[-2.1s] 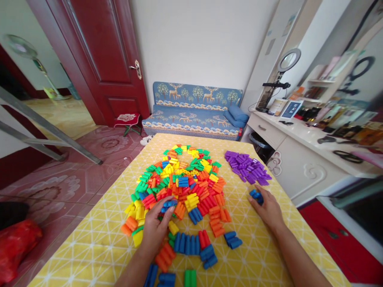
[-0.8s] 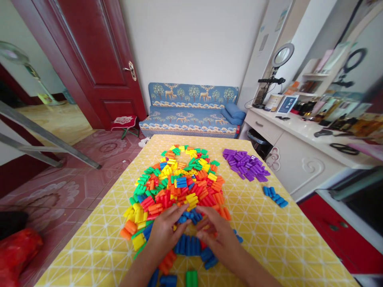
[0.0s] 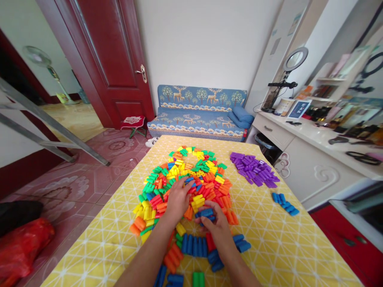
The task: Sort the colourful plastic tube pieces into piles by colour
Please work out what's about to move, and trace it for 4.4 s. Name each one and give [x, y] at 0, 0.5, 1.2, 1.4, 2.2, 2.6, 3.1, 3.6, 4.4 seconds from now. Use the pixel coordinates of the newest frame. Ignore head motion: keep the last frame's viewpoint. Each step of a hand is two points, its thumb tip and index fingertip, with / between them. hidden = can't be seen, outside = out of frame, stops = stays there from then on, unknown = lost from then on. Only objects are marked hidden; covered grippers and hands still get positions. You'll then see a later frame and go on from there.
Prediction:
small bunch of blue tube pieces: [205, 214] [206, 210] [206, 223] [205, 227] [249, 208] [267, 200] stops
blue tube piece: [190, 183] [182, 212] hidden hidden hidden hidden hidden hidden hidden
blue tube piece: [202, 217] [202, 217] [202, 217] [202, 217] [202, 217] [201, 217] [204, 219] [196, 249] [186, 258]
blue tube piece: [187, 244] [187, 244] [187, 244] [187, 244] [187, 244] [187, 244] [189, 233] [184, 229] [172, 215]
blue tube piece: [200, 246] [200, 246] [200, 246] [200, 246] [200, 246] [200, 246] [200, 246] [194, 255] hidden
left hand: [187, 193]/[194, 182] [188, 206]/[196, 202] [203, 222]/[207, 201] [211, 235]/[205, 200] [188, 210]/[189, 194] [186, 211]/[190, 209] [193, 236]/[197, 227] [188, 235]/[190, 221] [175, 220]/[173, 208]
right hand: [202, 214]/[206, 204] [208, 205]/[208, 199] [208, 210]/[196, 204] [212, 212]/[204, 207] [259, 196]/[255, 187] [208, 222]/[200, 214] [207, 213]/[203, 210] [201, 256]/[191, 242] [182, 264]/[183, 254]

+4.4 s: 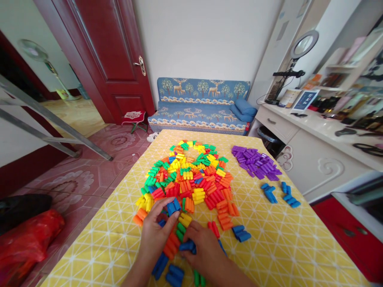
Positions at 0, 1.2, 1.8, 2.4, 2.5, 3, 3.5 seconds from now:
blue tube piece: [188, 246] [276, 187] hidden hidden hidden hidden hidden
blue tube piece: [217, 249] [217, 249] [217, 249] [215, 250] [215, 250] [201, 234] [244, 221]
blue tube piece: hidden hidden [161, 216] [161, 219] [161, 218] [191, 225] [242, 219]
green tube piece: [199, 278] [199, 278] [199, 278] [199, 278] [199, 278] [199, 278] [199, 264]
left hand: [176, 212]/[174, 200] [179, 211]/[185, 200] [170, 206]/[174, 197] [161, 222]/[165, 211] [160, 221]/[166, 210] [188, 225]/[189, 216] [210, 280]/[215, 249]
right hand: [184, 252]/[184, 243] [269, 184]/[273, 178] [259, 191]/[260, 179] [221, 250]/[217, 234] [211, 261]/[207, 245] [209, 220]/[200, 222] [232, 219]/[229, 216]

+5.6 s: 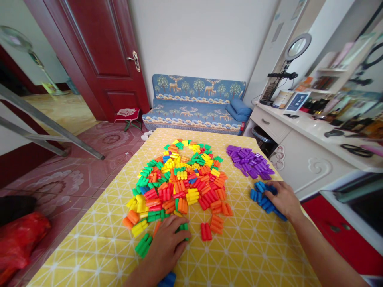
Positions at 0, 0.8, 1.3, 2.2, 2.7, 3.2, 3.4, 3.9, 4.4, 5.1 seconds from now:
blue tube piece: [144, 190] [144, 190] [141, 188] [182, 197] [213, 193] [211, 194] [207, 194] [196, 201] [200, 193] [196, 195]
blue tube piece: [193, 181] [193, 181] [191, 179] [189, 196] [220, 195] [218, 195] [213, 194] [199, 199] [205, 193] [202, 195]
yellow tube piece: hidden hidden hidden hidden hidden [192, 179] [189, 179] [192, 189] [183, 183] [188, 176]
left hand: [185, 239]/[192, 238] [185, 218]/[190, 209] [136, 197]/[148, 187] [184, 203]/[187, 195] [194, 173]/[199, 169] [188, 182]/[191, 179] [187, 184]/[190, 180] [189, 189]/[186, 199] [180, 184]/[176, 194] [165, 162]/[171, 158]

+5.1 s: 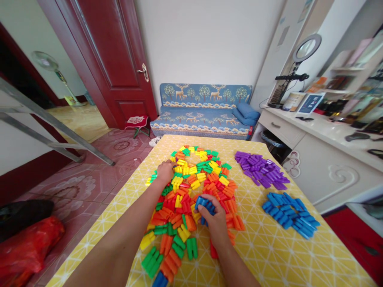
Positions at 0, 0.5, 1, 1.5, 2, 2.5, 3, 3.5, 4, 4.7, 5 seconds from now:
blue tube piece: outside outside outside outside outside outside outside outside outside [168, 232] [163, 240]
blue tube piece: [204, 206] [204, 207] [208, 215] [214, 212] [344, 255] hidden hidden hidden hidden hidden hidden
blue tube piece: [210, 207] [210, 208] [210, 217] [216, 215] [348, 260] hidden hidden hidden hidden hidden hidden
blue tube piece: [173, 166] [174, 168] [204, 202] [213, 199] [340, 243] hidden hidden hidden hidden hidden hidden
left hand: [172, 170]/[177, 165] [171, 172]/[176, 165] [201, 205]/[204, 198] [206, 227]/[209, 208] [192, 214]/[199, 207] [187, 212]/[195, 208] [183, 209]/[190, 205] [166, 208]/[169, 205] [136, 226]/[136, 219] [148, 252]/[149, 242] outside/[161, 270]
right hand: [199, 204]/[202, 197] [201, 203]/[203, 196] [214, 197]/[206, 194] [216, 198]/[216, 190] [321, 235]/[331, 228] [285, 228]/[293, 211] [278, 226]/[277, 209] [253, 233]/[246, 218] [190, 276]/[180, 260] [175, 236]/[170, 227] [177, 237]/[173, 235]

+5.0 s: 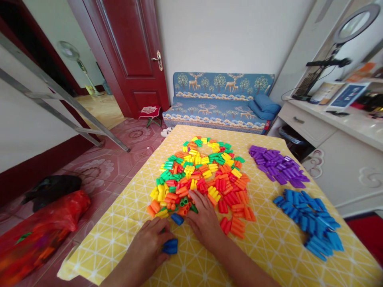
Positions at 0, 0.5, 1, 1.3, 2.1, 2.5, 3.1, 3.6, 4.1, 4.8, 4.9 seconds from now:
blue tube piece: [170, 246] [163, 209] [202, 208] [224, 221] hidden hidden hidden hidden hidden hidden hidden
blue tube piece: [177, 218] [174, 225] [203, 209] [223, 226] hidden hidden hidden hidden hidden hidden hidden
pile of mixed-colour tube pieces: [202, 183] [203, 180] [203, 180] [203, 180] [203, 180] [203, 180] [203, 183] [196, 185] [193, 187] [188, 189] [186, 187]
left hand: [166, 254]/[175, 243] [165, 216]/[164, 209] [202, 213]/[204, 201] [214, 229]/[221, 211] [207, 225]/[215, 221] [207, 223]/[216, 221] [186, 175]/[183, 166] [185, 178]/[181, 167] [182, 179]/[186, 169] [180, 178]/[185, 168] [182, 174]/[185, 166]
right hand: [189, 218]/[186, 216] [174, 230]/[172, 219] [212, 203]/[201, 202] [226, 211]/[220, 209] [298, 204]/[297, 203] [288, 202]/[290, 196] [236, 164]/[239, 160] [206, 160]/[209, 157] [193, 184]/[190, 170] [199, 199]/[209, 182] [193, 199]/[200, 179]

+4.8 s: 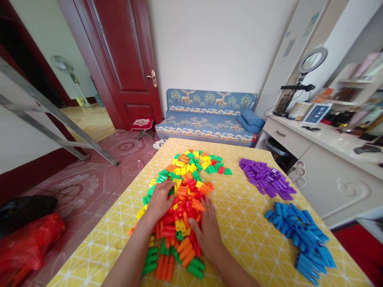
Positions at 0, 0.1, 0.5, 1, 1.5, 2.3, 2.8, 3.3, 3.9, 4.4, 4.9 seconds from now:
bunch of green tube pieces: hidden hidden hidden hidden [197, 177] [194, 179] [195, 189] [198, 202] [193, 197] [190, 193] [196, 194]
left hand: [171, 195]/[177, 184] [173, 190]/[176, 181] [172, 191]/[173, 183] [172, 192]/[179, 182] [172, 190]/[178, 184] [171, 192]/[178, 183] [172, 190]/[177, 181] [192, 202]/[201, 186] [181, 198]/[189, 188] [189, 191]/[189, 189] [195, 194]/[195, 198]
right hand: [191, 218]/[201, 198] [184, 219]/[192, 196] [218, 174]/[212, 174] [203, 167]/[204, 163] [211, 162]/[212, 160] [192, 182]/[193, 171] [196, 182]/[198, 175] [200, 186]/[199, 181] [200, 204]/[203, 188] [198, 207]/[193, 194] [207, 195]/[201, 187]

